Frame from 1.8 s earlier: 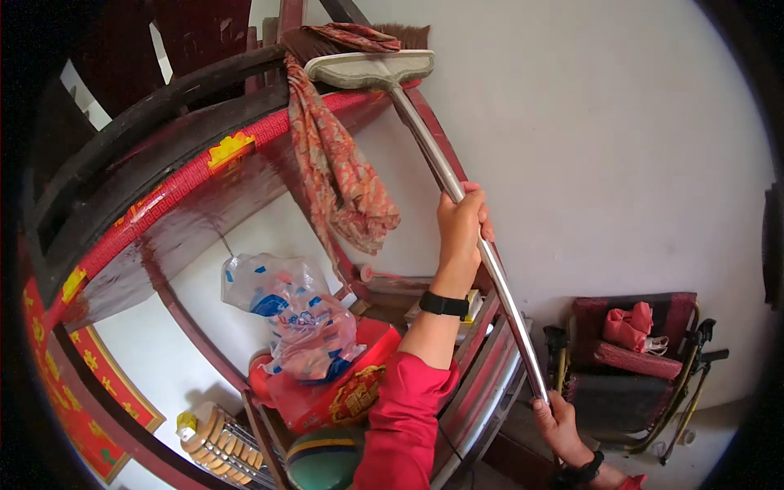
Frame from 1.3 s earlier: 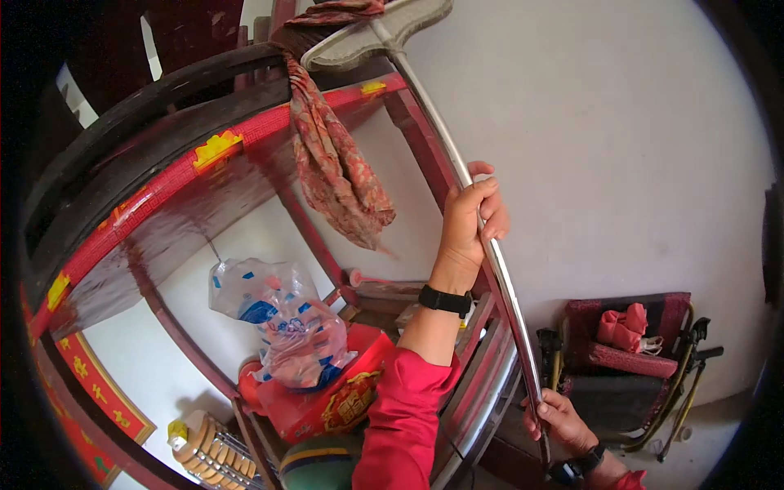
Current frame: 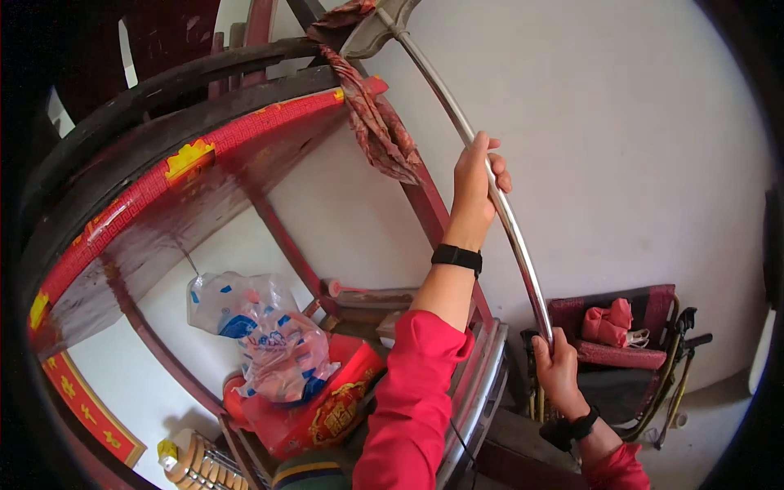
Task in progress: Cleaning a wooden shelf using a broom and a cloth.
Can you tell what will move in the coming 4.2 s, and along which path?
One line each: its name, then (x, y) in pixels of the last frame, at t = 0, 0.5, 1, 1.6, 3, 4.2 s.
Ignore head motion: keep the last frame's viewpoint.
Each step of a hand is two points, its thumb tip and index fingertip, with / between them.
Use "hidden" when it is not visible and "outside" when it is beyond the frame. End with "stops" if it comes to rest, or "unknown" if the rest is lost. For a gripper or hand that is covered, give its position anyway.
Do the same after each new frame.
broom with brown bristles and metal handle: (459, 122) (466, 131) (461, 145) (433, 189) (459, 308) (499, 384)
red floral cloth: (374, 119) (379, 125) (391, 123) (358, 177) (423, 309) hidden
left hand: (482, 133)/(494, 146) (489, 148)/(501, 159) (491, 173)/(504, 184) (505, 249)/(523, 259) (559, 378)/(567, 380) (552, 418)/(558, 400)
right hand: (536, 339)/(545, 343) (536, 351)/(546, 353) (536, 373)/(547, 373) (563, 397)/(572, 392) (590, 459)/(597, 455) (606, 482)/(604, 480)

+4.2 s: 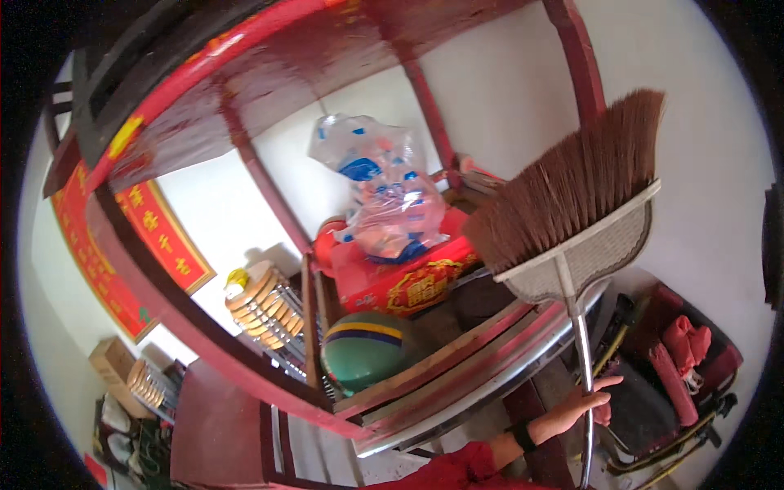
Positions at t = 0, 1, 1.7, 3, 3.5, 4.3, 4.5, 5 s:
broom with brown bristles and metal handle: (578, 331) (404, 426) (411, 447) (454, 470) (404, 484) outside outside outside
left hand: (605, 394)/(617, 381) (471, 453)/(477, 439) (444, 467)/(450, 459) outside outside/(389, 482) outside outside outside
right hand: outside outside/(548, 489) (466, 465)/(462, 451) (484, 454)/(479, 456) (458, 459)/(447, 466) (490, 484)/(492, 485) (503, 483)/(503, 486) (500, 489)/(503, 489)

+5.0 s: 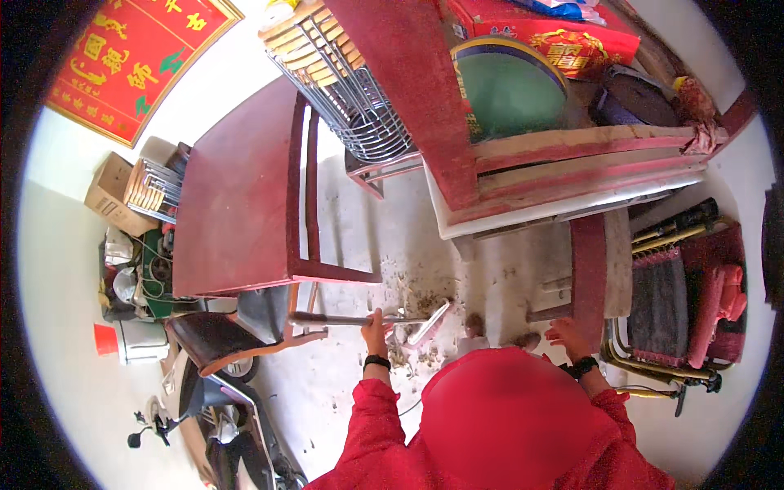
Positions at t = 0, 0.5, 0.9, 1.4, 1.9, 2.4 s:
broom with brown bristles and metal handle: (364, 321) (419, 300) (446, 268) (440, 263) (453, 264) (435, 262)
left hand: (378, 309)/(379, 312) (429, 297)/(426, 301) (454, 269)/(445, 267) (452, 264)/(441, 260) (457, 263)/(448, 259) (445, 269)/(438, 265)
right hand: (555, 323)/(554, 324) (554, 331)/(551, 333) (553, 340)/(551, 342) (559, 341)/(556, 344) (640, 256)/(642, 250) (710, 145)/(718, 134)

